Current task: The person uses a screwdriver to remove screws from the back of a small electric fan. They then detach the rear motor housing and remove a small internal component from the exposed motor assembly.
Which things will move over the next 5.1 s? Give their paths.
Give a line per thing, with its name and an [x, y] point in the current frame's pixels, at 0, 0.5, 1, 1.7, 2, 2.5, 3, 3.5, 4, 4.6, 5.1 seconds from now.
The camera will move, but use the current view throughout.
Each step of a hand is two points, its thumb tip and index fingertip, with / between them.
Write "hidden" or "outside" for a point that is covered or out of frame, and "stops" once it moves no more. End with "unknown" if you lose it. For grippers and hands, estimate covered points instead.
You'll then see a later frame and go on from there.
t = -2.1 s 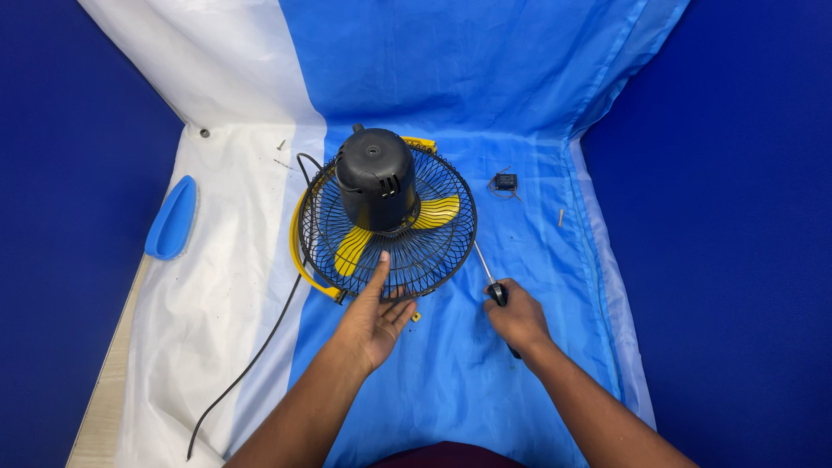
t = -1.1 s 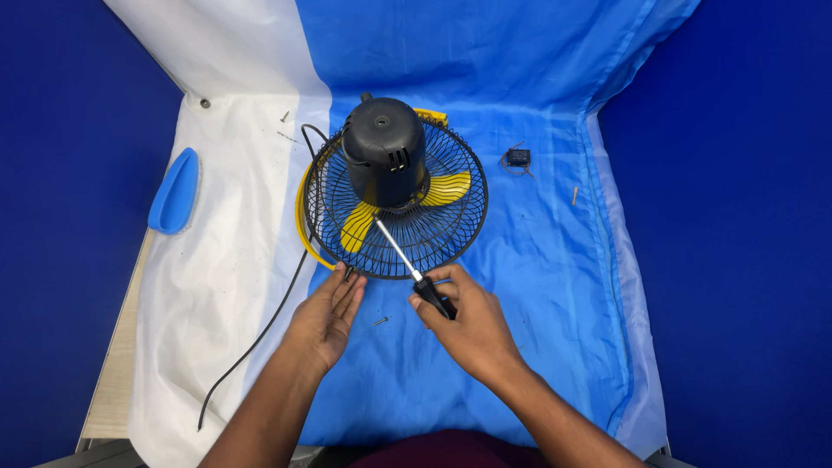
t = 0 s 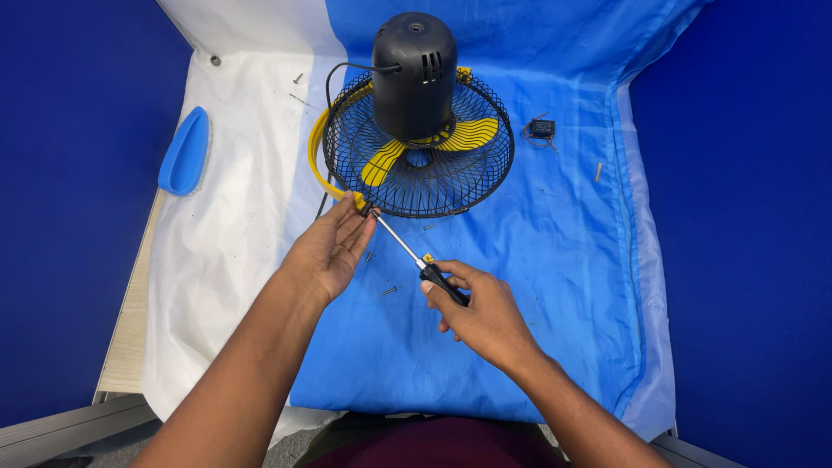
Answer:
small black and yellow electric fan: [416, 127] [412, 144] [411, 141] [405, 144] [402, 149] [408, 158] [408, 155] [383, 177] [375, 178] stops
black-handled screwdriver: [425, 268] [434, 251] [534, 142] [503, 169] [502, 189] [506, 203] [516, 196] [511, 179] [516, 171] stops
left hand: [349, 195]/[360, 200] [342, 209]/[355, 216] [386, 196]/[394, 213] [399, 195]/[378, 201] [387, 212]/[373, 216] [384, 225]/[371, 230] [435, 249]/[404, 275] [479, 141]/[485, 93] [471, 132]/[463, 112] stops
right hand: [421, 286]/[424, 271] [430, 272]/[432, 256] [510, 146]/[520, 135] [474, 175]/[490, 158] [474, 195]/[490, 178] [478, 212]/[492, 197] [504, 205]/[520, 204] [510, 187]/[507, 191] [518, 181]/[516, 180] stops

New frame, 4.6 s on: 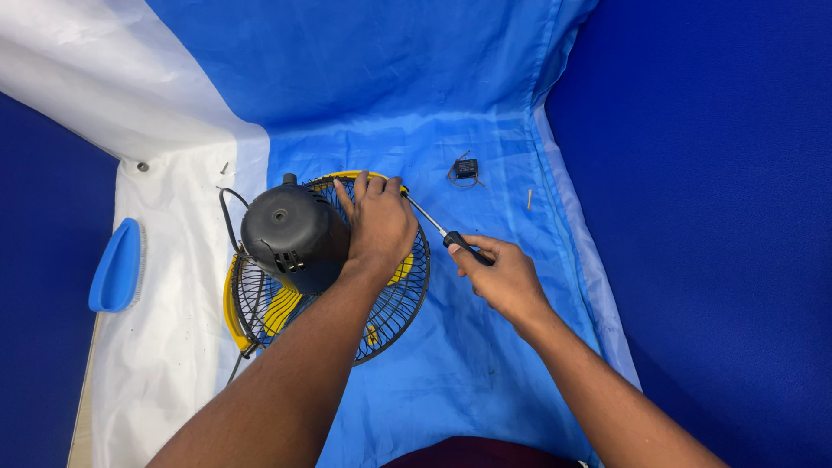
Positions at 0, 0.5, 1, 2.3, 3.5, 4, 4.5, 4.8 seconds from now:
right hand: [451, 250]/[453, 243] [454, 250]/[455, 242] [454, 247]/[454, 246] [471, 249]/[463, 232] [476, 248]/[467, 231] [477, 248]/[467, 231] [483, 232]/[468, 230] [474, 231]/[463, 223]

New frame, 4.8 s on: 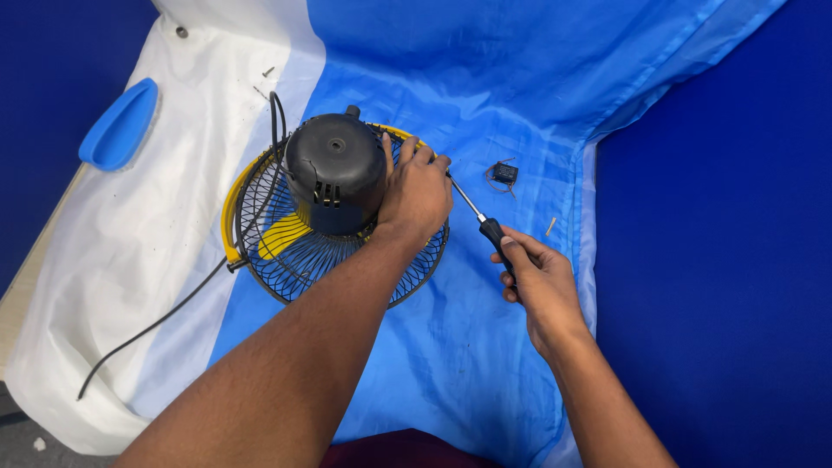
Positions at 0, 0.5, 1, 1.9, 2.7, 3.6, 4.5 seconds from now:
right hand: [507, 242]/[495, 230] [511, 234]/[485, 235] [494, 235]/[499, 215] [495, 238]/[503, 223] [500, 242]/[502, 222] [494, 248]/[505, 223] [482, 249]/[497, 237]

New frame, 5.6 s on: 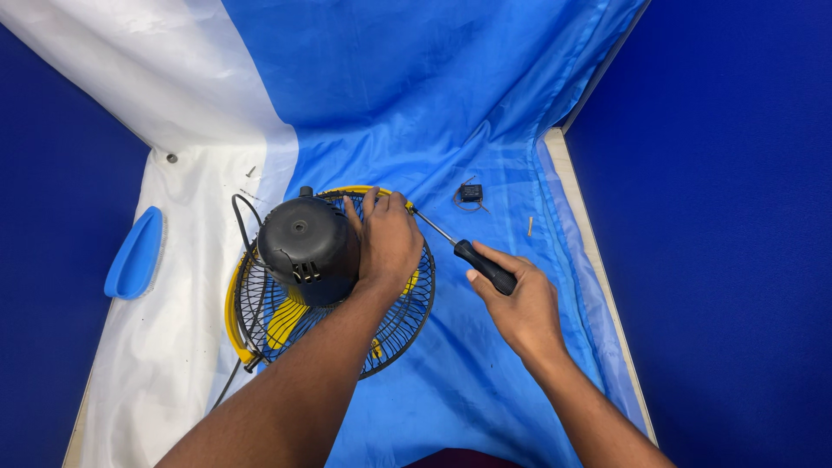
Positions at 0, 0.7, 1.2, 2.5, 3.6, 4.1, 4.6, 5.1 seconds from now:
right hand: [467, 272]/[476, 242] [489, 249]/[477, 281] [483, 252]/[476, 279] [490, 255]/[496, 276] [475, 267]/[482, 244] [479, 268]/[490, 252] [475, 278]/[477, 267] [471, 272]/[483, 260]

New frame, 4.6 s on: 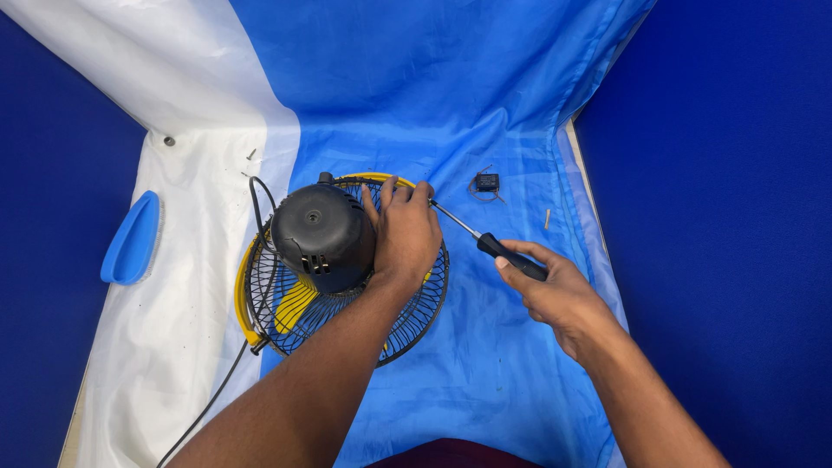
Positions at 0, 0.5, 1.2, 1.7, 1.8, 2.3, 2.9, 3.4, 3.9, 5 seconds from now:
right hand: [499, 269]/[500, 257] [494, 263]/[505, 250] [505, 259]/[505, 242] [490, 255]/[497, 229] [512, 242]/[510, 264] [508, 236]/[509, 279] [500, 252]/[504, 264] [503, 253]/[503, 242] [499, 257]/[503, 242] [502, 248]/[503, 247]

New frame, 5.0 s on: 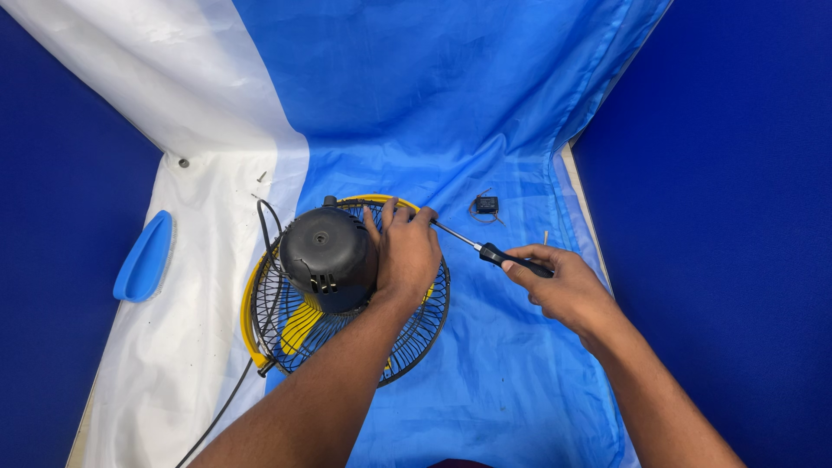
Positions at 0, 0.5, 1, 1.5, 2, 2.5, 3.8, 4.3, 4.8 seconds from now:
right hand: [504, 270]/[506, 270] [503, 272]/[503, 266] [504, 271]/[506, 266] [508, 260]/[504, 295] [499, 277]/[508, 266] [507, 262]/[503, 261] [505, 267]/[522, 259] [502, 275]/[509, 256] [509, 268]/[516, 264]

